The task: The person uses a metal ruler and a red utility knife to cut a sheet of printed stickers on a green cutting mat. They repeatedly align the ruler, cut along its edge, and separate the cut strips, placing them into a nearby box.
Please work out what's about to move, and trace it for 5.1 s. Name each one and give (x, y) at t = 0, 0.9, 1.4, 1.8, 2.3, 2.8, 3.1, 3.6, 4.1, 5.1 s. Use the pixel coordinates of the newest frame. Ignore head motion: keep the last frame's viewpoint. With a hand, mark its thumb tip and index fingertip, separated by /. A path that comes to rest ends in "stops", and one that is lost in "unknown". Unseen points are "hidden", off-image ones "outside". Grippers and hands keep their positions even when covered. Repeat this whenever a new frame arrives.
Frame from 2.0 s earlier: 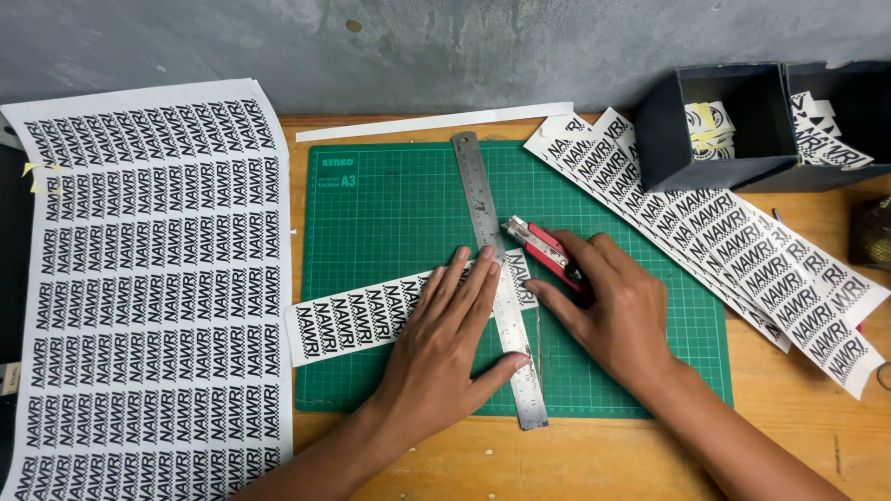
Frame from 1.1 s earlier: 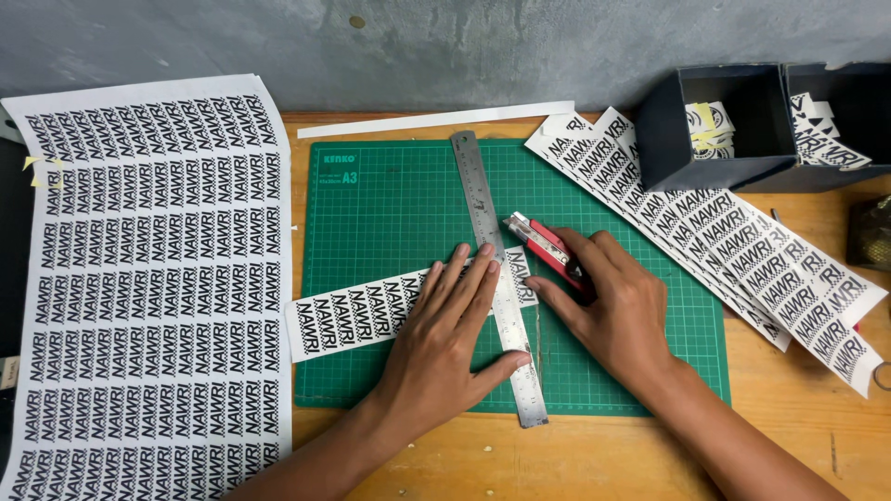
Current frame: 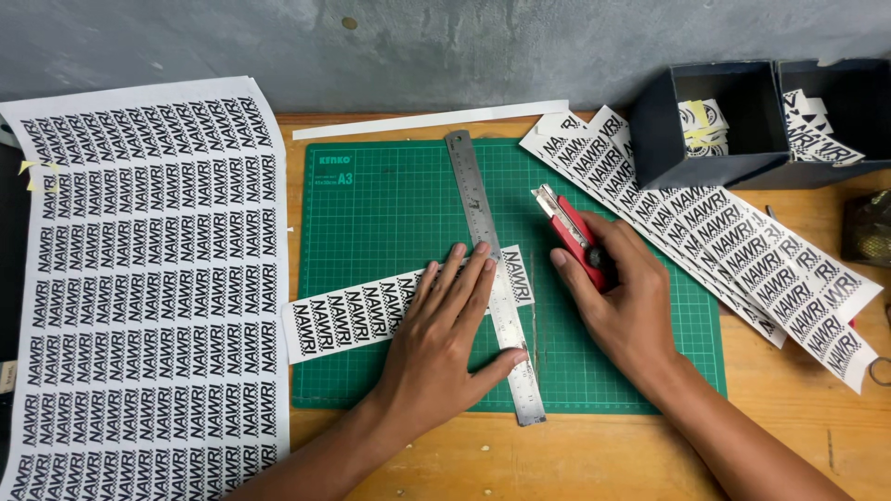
red utility knife: (572, 237) (573, 237) (574, 235) (573, 236) (572, 236) (574, 236) (573, 237) (569, 239) (548, 250) (554, 246)
right hand: (556, 255)/(571, 217) (558, 253)/(573, 218) (557, 253)/(572, 219) (558, 254)/(573, 218) (557, 254)/(573, 219) (558, 253)/(573, 218) (558, 254)/(572, 219) (554, 256)/(568, 216) (532, 276)/(550, 229) (545, 263)/(557, 229)

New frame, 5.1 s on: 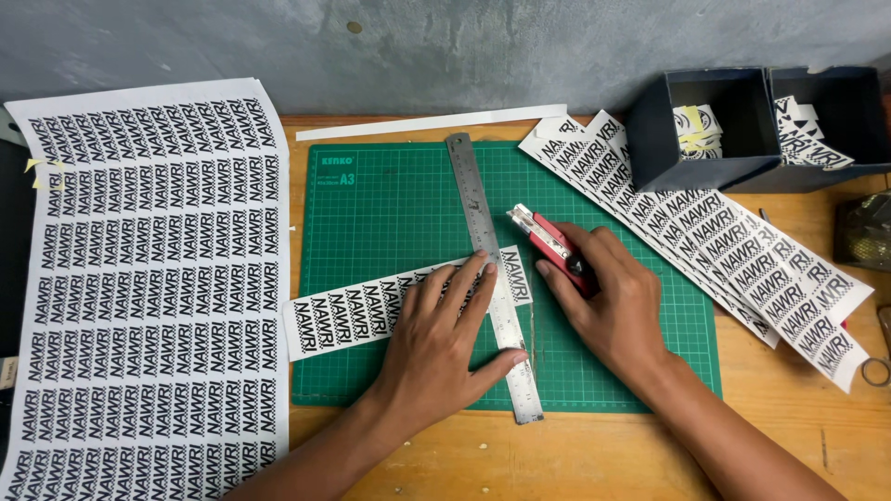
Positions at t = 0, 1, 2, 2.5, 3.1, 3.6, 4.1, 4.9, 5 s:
red utility knife: (551, 246) (551, 247) (555, 242) (562, 253) (523, 281) (518, 277) (516, 291) (594, 291) (590, 264)
left hand: (526, 352)/(495, 268) (525, 350)/(495, 267) (524, 347)/(499, 283) (526, 350)/(501, 290) (518, 357)/(493, 292) (515, 356)/(492, 300) (514, 357)/(492, 299) stops
right hand: (542, 263)/(554, 229) (542, 263)/(552, 229) (544, 260)/(556, 224) (551, 287)/(561, 238) (528, 312)/(525, 250) (537, 308)/(517, 254) (543, 335)/(520, 268) (589, 324)/(588, 258) (592, 295)/(590, 236)

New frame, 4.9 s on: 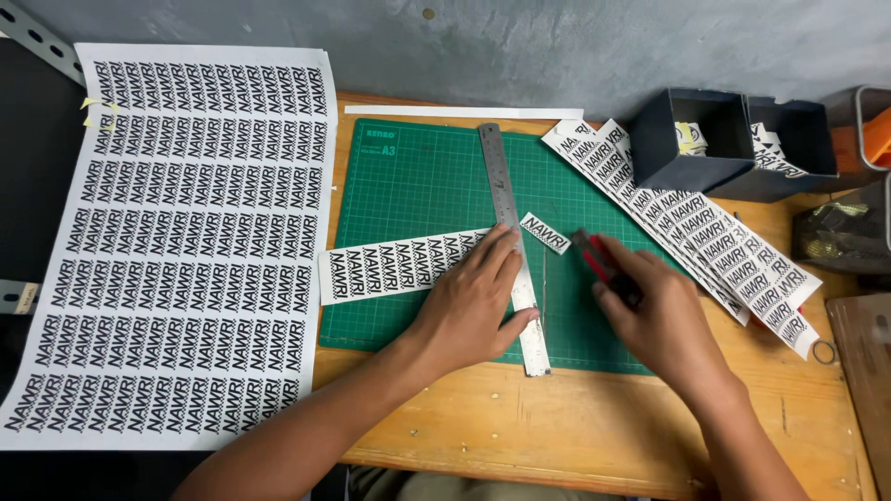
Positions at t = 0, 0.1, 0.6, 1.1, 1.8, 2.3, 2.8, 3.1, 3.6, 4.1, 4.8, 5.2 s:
red utility knife: (603, 267) (600, 246) (594, 223) (608, 230) (608, 230) (608, 230) (608, 230) (608, 230) (608, 230) (608, 230) (608, 230) (598, 229)
single NAWRI sticker: (544, 232) (544, 232) (544, 232) (544, 232) (575, 235) (644, 246) (803, 161) (801, 152) hidden hidden hidden hidden
left hand: (536, 315)/(517, 258) (537, 315)/(518, 257) (535, 312)/(518, 253) (536, 310)/(518, 253) (551, 310)/(560, 247) (653, 360)/(674, 279) (785, 268)/(805, 188) (796, 254)/(802, 168) (700, 269)/(730, 208) (621, 307)/(633, 256) (604, 313)/(618, 259) (544, 294)/(532, 213)
right hand: (597, 295)/(600, 239) (600, 273)/(601, 222) (563, 265)/(569, 221) (548, 257)/(559, 201) (587, 241)/(594, 225) (658, 255)/(667, 246) (807, 185)/(814, 173) (808, 183)/(821, 165) (721, 202)/(722, 183) (637, 245)/(621, 232) (631, 256)/(613, 243) (613, 261)/(621, 224)

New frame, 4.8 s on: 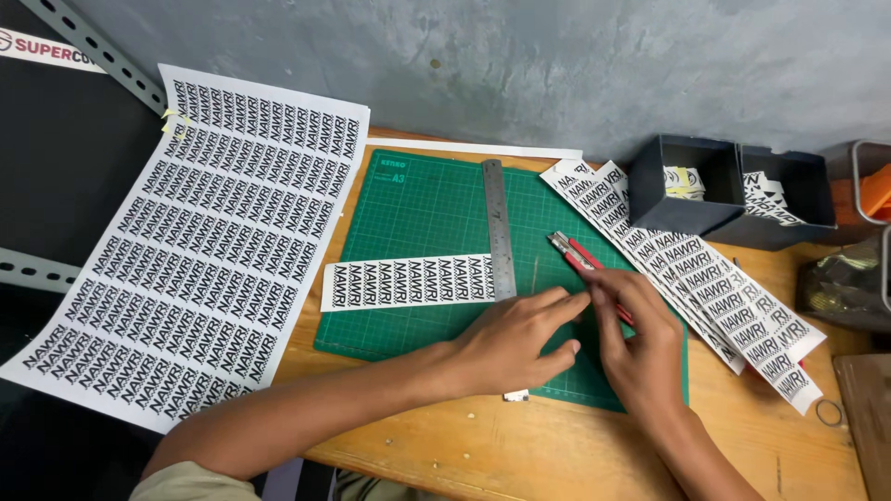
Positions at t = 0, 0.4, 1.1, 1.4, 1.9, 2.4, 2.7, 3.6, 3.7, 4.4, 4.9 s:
red utility knife: (586, 270) (584, 265) (562, 221) (539, 232) (542, 244) (553, 229) (541, 240) (577, 232) (575, 236) (569, 237) (567, 238)
strip of NAWRI stickers: (411, 281) (412, 282) (422, 282) (422, 287) (440, 271) stops
left hand: (575, 345)/(593, 294) (519, 322)/(514, 245) (504, 322)/(499, 247) (489, 317)/(481, 254) (487, 272)/(490, 221) (523, 299)/(502, 228) (523, 305)/(503, 227) (523, 301)/(512, 231) stops
right hand: (600, 291)/(584, 277) (597, 297)/(605, 262) (559, 245)/(571, 215) (508, 270)/(546, 210) (527, 261)/(543, 218) (545, 249)/(558, 210) (532, 255)/(544, 219) (554, 247)/(577, 225) (554, 249)/(580, 230) (550, 253)/(572, 221) (550, 254)/(571, 222)

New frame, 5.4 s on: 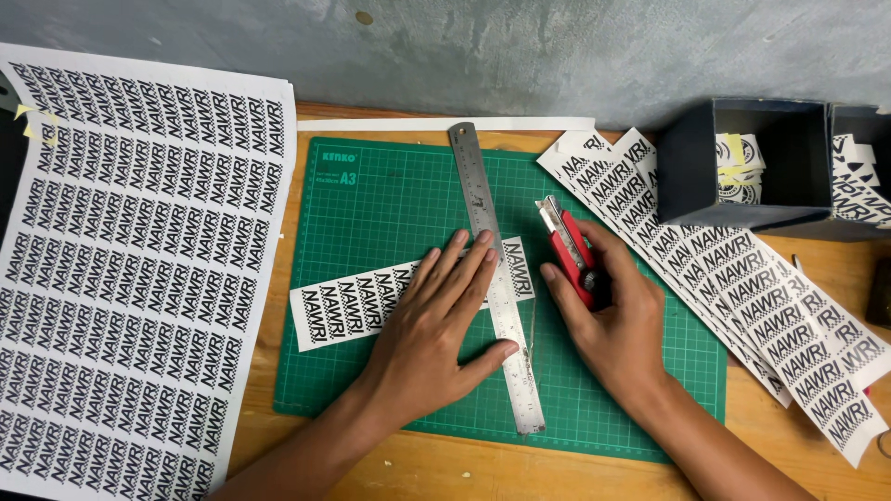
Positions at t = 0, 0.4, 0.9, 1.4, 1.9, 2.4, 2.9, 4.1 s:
red utility knife: (569, 250) (570, 252) (557, 273) (550, 269) (550, 278) (561, 253) (565, 246) (566, 247)
right hand: (547, 272)/(575, 227) (547, 272)/(574, 229) (557, 293)/(559, 248) (550, 287)/(553, 240) (553, 298)/(550, 251) (557, 273)/(562, 233) (555, 263)/(566, 220) (555, 263)/(564, 221)

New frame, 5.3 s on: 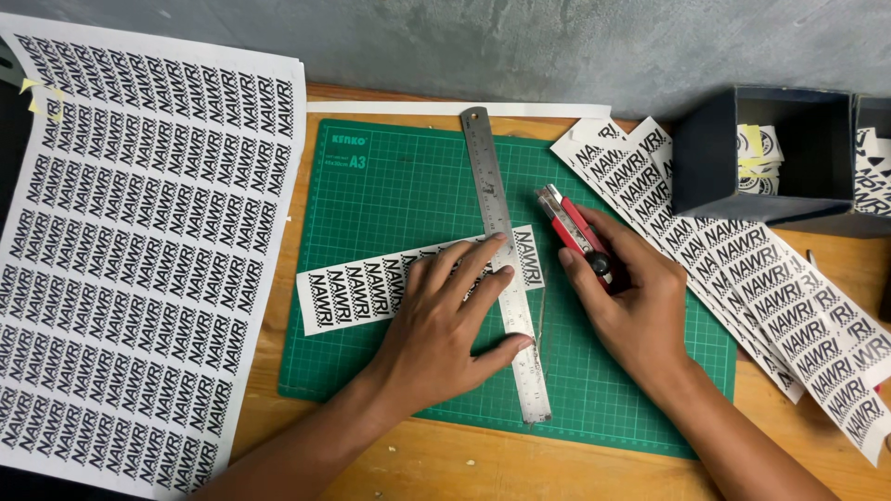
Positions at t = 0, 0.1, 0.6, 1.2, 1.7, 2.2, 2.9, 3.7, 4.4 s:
red utility knife: (575, 237) (575, 237) (574, 237) (556, 242) (571, 242) (586, 230) stops
right hand: (566, 253)/(574, 211) (566, 253)/(574, 211) (565, 255)/(574, 213) (537, 277)/(564, 214) (560, 261)/(572, 212) (572, 250)/(587, 200) stops

